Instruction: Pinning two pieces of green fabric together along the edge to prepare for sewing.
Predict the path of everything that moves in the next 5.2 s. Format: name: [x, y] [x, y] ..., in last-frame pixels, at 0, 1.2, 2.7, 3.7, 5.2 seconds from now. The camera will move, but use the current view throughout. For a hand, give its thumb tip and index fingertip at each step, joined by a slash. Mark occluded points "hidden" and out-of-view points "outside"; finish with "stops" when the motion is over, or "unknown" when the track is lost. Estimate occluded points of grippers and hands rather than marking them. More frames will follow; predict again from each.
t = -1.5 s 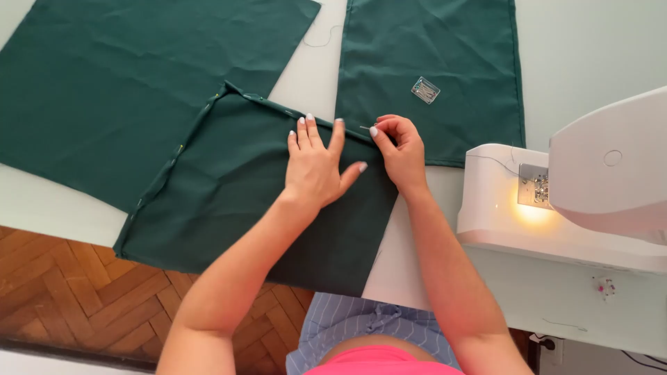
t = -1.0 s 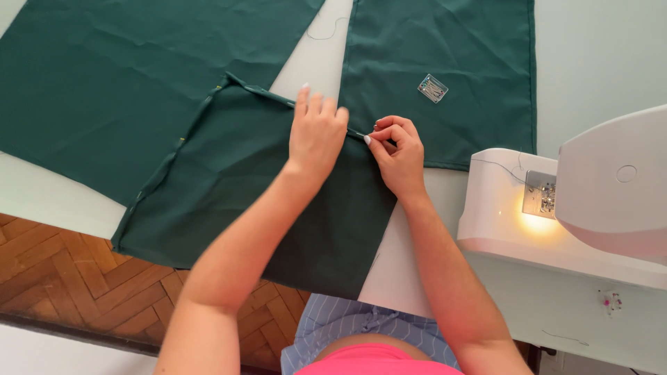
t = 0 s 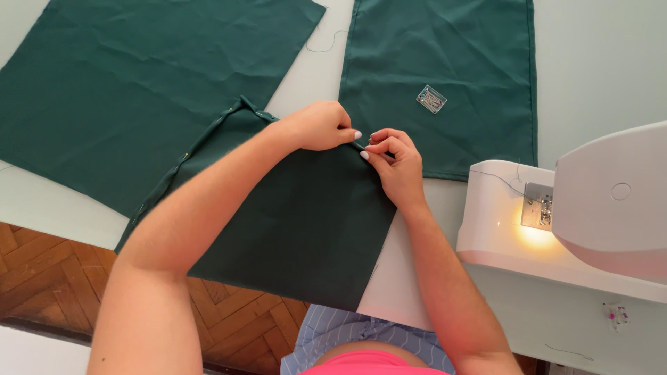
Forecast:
green fabric piece with pinned hem: [271, 206] [278, 208] [259, 203] [249, 197] [249, 196]
sewing pin: [361, 148] [355, 151] [331, 132] hidden hidden
left hand: [351, 132]/[341, 144] [347, 143]/[337, 144] [319, 125]/[323, 122] [353, 138]/[342, 131] [380, 171]/[383, 143]
right hand: [365, 151]/[368, 150] [360, 154]/[362, 149] [386, 151]/[382, 141] [380, 146]/[384, 147] [401, 167]/[388, 151]

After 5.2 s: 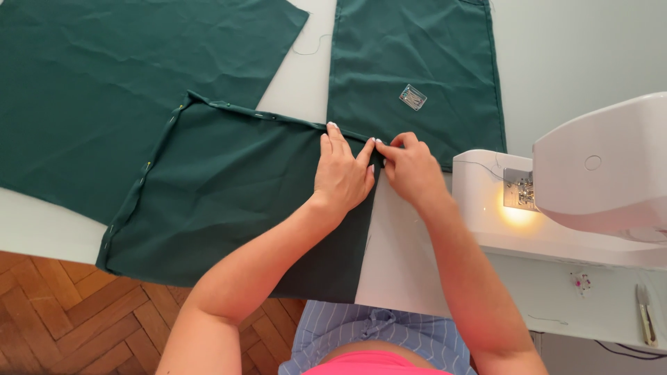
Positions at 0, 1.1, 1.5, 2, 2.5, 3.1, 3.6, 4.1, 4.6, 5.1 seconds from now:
green fabric piece with pinned hem: [242, 198] [247, 201] [244, 201] [248, 201] [254, 203] [264, 204] [268, 204] [269, 205] stops
sewing pin: hidden [386, 73] [379, 129] [370, 136] [367, 137] [368, 138] [370, 137] [366, 137] stops
left hand: [372, 166]/[372, 140] [373, 170]/[375, 140] [370, 168]/[370, 138] [348, 130]/[344, 133] [345, 143]/[340, 134] [357, 136]/[351, 134] [354, 135]/[352, 118] [352, 137]/[348, 119] [348, 141]/[347, 123] [355, 136]/[361, 130]
right hand: [390, 162]/[378, 148] [397, 76]/[397, 71] [386, 131]/[389, 131] [375, 141]/[378, 142] [375, 139]/[377, 140] [372, 142]/[375, 142] [383, 143]/[376, 141] [373, 143]/[368, 130] [367, 145]/[362, 142] [414, 121]/[403, 115]

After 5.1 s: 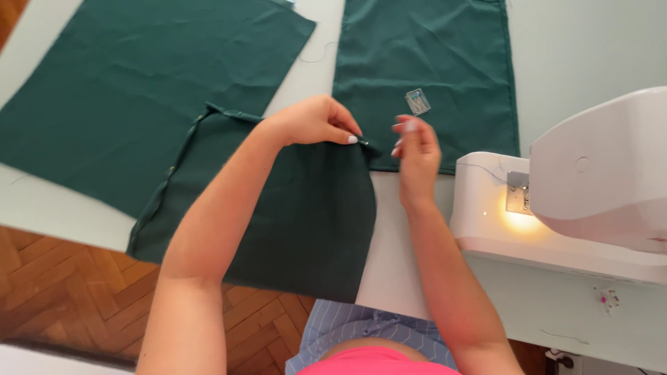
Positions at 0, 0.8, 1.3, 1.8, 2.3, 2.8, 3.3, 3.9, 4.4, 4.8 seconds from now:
green fabric piece with pinned hem: [266, 208] [222, 308] [328, 219] stops
left hand: [352, 139]/[360, 133] outside [211, 135]/[209, 127] [226, 116]/[223, 109] [224, 121]/[229, 104] [229, 110]/[230, 103] [230, 118]/[217, 104] [236, 113]/[236, 110] [229, 117]/[221, 109] [231, 119]/[227, 111]
right hand: [412, 124]/[401, 118] [469, 271]/[466, 248] [398, 131]/[395, 114] [337, 122]/[338, 107] [324, 119]/[319, 114] [323, 116]/[315, 113] [324, 116]/[316, 114] [324, 118]/[317, 116] [326, 116]/[319, 113] [322, 115]/[318, 111]

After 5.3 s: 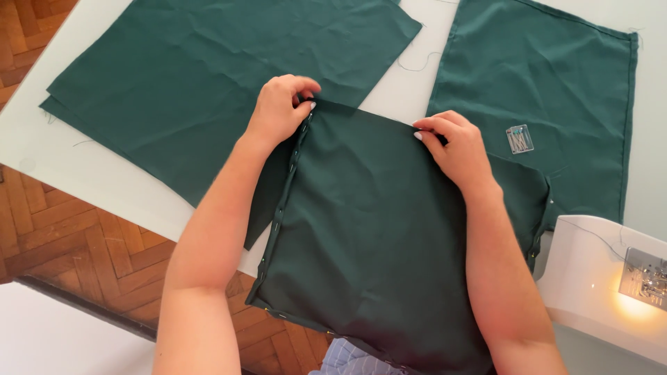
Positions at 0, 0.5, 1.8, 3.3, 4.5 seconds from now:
green fabric piece with pinned hem: [391, 237] [387, 240] [391, 243] [397, 251] [403, 247]
left hand: [309, 105]/[316, 91] [300, 99]/[304, 111] [314, 110]/[307, 107] [350, 107]/[311, 120] [359, 122]/[321, 129]
right hand: [422, 132]/[417, 127] [427, 139]/[418, 140] [426, 139]/[440, 137] [437, 172]/[427, 151] [524, 142]/[516, 142]

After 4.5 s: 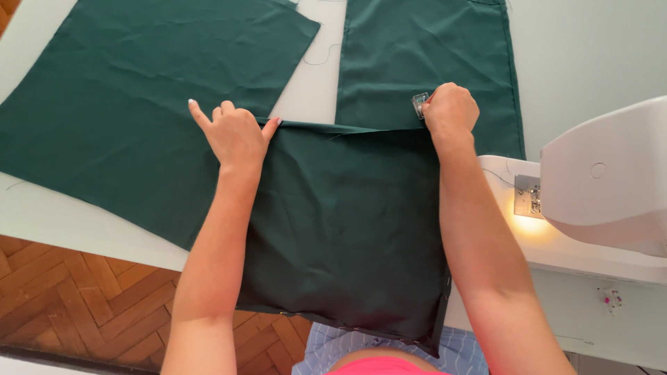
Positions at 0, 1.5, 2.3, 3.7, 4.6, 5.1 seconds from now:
green fabric piece with pinned hem: [344, 224] [350, 223] [333, 223] [330, 215] [329, 214] [321, 214]
sewing pin: hidden [406, 65] [257, 99] [249, 109] [249, 110] [237, 109]
left hand: [278, 119]/[243, 131] [280, 117]/[239, 117] [257, 118]/[235, 126] [242, 105]/[238, 111] [241, 110]/[238, 101] [237, 114]/[231, 105]
right hand: [434, 108]/[427, 110] [423, 71]/[408, 61] [269, 98]/[271, 96] [261, 118]/[260, 112] [261, 119]/[260, 114] [322, 110]/[317, 102]

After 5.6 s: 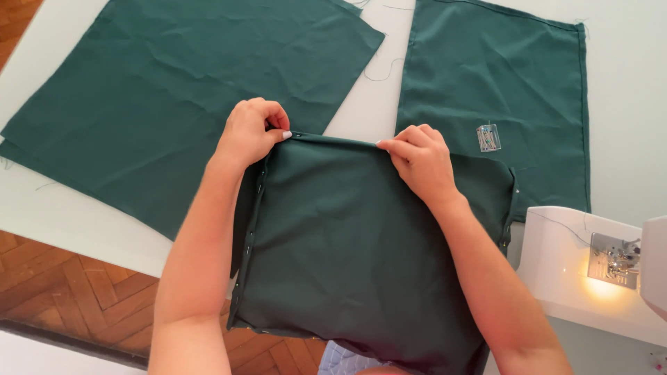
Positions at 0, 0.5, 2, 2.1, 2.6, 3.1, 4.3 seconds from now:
sewing pin: hidden hidden hidden [486, 134] [380, 119] [371, 143] [362, 144]
left hand: [284, 137]/[283, 130] [302, 129]/[309, 134] [370, 188]/[366, 145] [368, 189]/[365, 145] [368, 188]/[364, 145] [361, 163]/[337, 138] [349, 136]/[339, 138]
right hand: [393, 144]/[383, 147] [402, 160]/[386, 162] [495, 140]/[493, 138] [494, 141]/[492, 139] [388, 120]/[384, 112] [383, 144]/[375, 137] [376, 146]/[371, 144]

